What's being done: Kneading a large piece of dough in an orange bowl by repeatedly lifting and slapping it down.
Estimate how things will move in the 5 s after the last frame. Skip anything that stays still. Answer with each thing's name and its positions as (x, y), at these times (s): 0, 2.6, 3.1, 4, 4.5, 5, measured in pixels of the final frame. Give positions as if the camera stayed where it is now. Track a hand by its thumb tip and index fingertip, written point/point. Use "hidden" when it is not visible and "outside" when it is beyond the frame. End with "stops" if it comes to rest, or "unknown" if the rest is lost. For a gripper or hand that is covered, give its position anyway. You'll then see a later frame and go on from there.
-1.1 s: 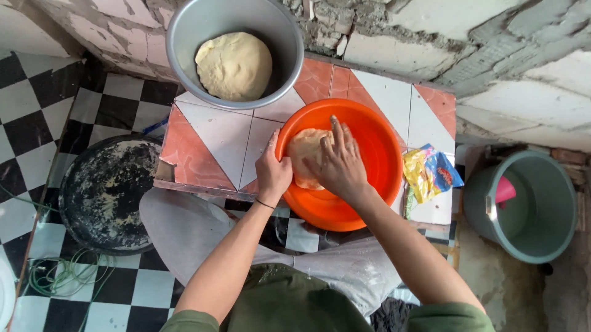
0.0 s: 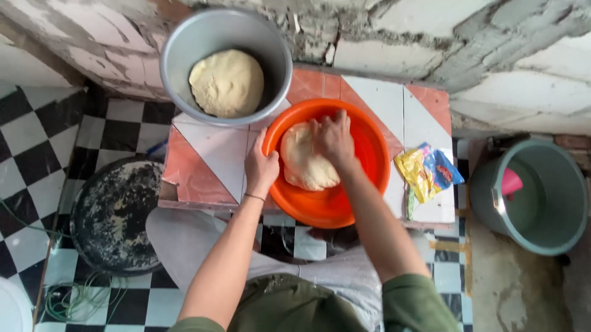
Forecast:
large cream-colored dough lump: (310, 157) (306, 164) (323, 163) (332, 161) (427, 92) (344, 171)
orange plastic bowl: (325, 163) (323, 155) (328, 155) (325, 154) stops
left hand: (274, 149)/(267, 125) (273, 140)/(262, 130) (341, 184)/(348, 156) (366, 158)/(353, 149) (474, 107)/(455, 78) (340, 160)/(341, 154)
right hand: (314, 123)/(317, 125) (307, 167)/(320, 150) (374, 164)/(402, 140) (376, 172)/(394, 143) (375, 174)/(388, 145) (374, 171)/(393, 141)

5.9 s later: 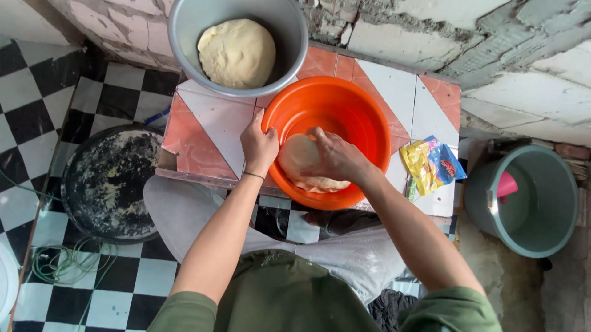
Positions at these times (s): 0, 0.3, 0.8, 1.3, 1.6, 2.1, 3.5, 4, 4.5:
large cream-colored dough lump: (312, 163) (331, 155) (336, 124) (324, 151) (316, 158) (318, 141) (346, 150) (333, 123) (318, 142)
right hand: (306, 174)/(310, 134) (342, 157)/(341, 122) (335, 138)/(346, 107) (314, 125)/(331, 109) (284, 157)/(293, 133) (300, 122)/(308, 113) (348, 151)/(362, 127) (341, 136)/(366, 117) (302, 114)/(307, 107)

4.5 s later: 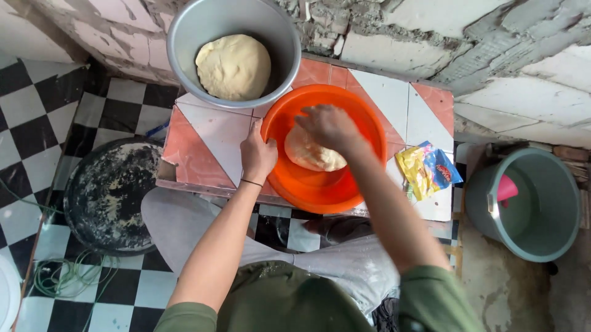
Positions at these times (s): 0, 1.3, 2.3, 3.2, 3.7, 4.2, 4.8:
large cream-colored dough lump: (316, 146) (313, 157) (318, 174) (306, 138) (314, 151) (369, 128) (322, 161)
right hand: (300, 118)/(305, 112) (308, 133)/(312, 124) (325, 184)/(320, 157) (305, 149)/(319, 122) (286, 156)/(297, 126) (384, 121)/(413, 104) (340, 151)/(355, 144)

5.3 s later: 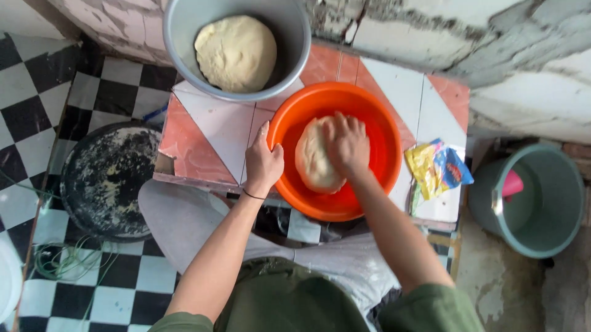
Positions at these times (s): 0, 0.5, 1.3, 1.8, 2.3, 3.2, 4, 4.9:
large cream-colored dough lump: (327, 154) (326, 147) (332, 170) (334, 167) (339, 154) (324, 138) (326, 160) (324, 151)
orange plastic bowl: (333, 151) (334, 150) (340, 158) (338, 150) (341, 147) (332, 140) (334, 151) (317, 142)
round pale yellow dough ball: (235, 53) (235, 53) (235, 53) (235, 53) (235, 53) (235, 53) (235, 53) (224, 62)
left hand: (277, 146)/(267, 124) (278, 151)/(265, 133) (362, 158)/(356, 138) (374, 170)/(365, 147) (384, 133)/(368, 120) (278, 141)/(268, 135) (281, 145)/(273, 133) (229, 79)/(221, 62)
right hand: (323, 127)/(335, 117) (328, 107)/(336, 114) (379, 185)/(396, 168) (393, 181)/(417, 164) (387, 181)/(416, 162) (303, 125)/(307, 127) (328, 149)/(333, 161) (246, 72)/(227, 44)

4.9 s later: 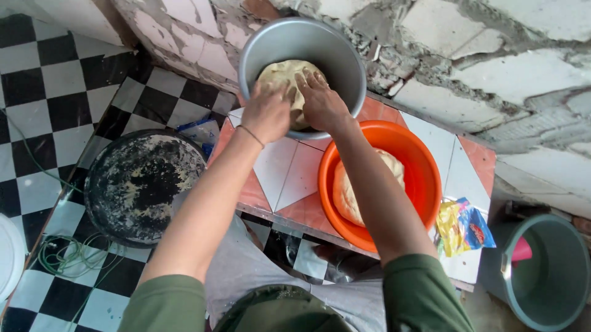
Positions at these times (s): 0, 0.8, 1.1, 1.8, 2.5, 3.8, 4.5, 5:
orange plastic bowl: (379, 186) (379, 186) (379, 186) (379, 186) (379, 188) (384, 201) stops
left hand: (296, 110)/(291, 94) (297, 114)/(293, 117) (292, 101)/(290, 89) (292, 102)/(295, 89) (333, 178)/(333, 155) (395, 195)/(392, 194) (406, 232)/(382, 253) (379, 194)/(365, 196)
right hand: (311, 107)/(299, 79) (297, 100)/(284, 71) (308, 92)/(291, 77) (300, 87)/(293, 72) (377, 140)/(377, 130) (419, 223)/(409, 214) (383, 258)/(377, 250) (406, 212)/(388, 199)

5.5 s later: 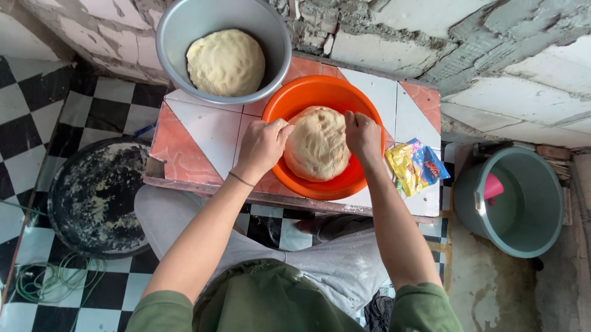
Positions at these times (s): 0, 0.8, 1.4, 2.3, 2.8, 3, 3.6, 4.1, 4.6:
large cream-colored dough lump: (317, 143) (319, 149) (369, 105) (318, 149) (308, 159) (310, 165) (315, 147) (312, 134) (307, 158)
orange plastic bowl: (322, 137) (324, 143) (324, 139) (325, 146) (327, 143) (326, 143) (326, 137) (322, 129) (323, 152)
left hand: (290, 129)/(290, 124) (273, 122)/(266, 105) (272, 124)/(268, 103) (272, 125)/(267, 107) (274, 126)/(268, 106) (275, 127)/(270, 108) (278, 128)/(271, 109) (275, 132)/(264, 108) (273, 128)/(270, 103)
right hand: (340, 121)/(345, 127) (311, 132)/(330, 114) (389, 103)/(396, 68) (312, 124)/(330, 113) (305, 162)/(307, 145) (298, 161)/(298, 128) (288, 141)/(296, 120) (316, 96)/(325, 111) (305, 147)/(315, 123)

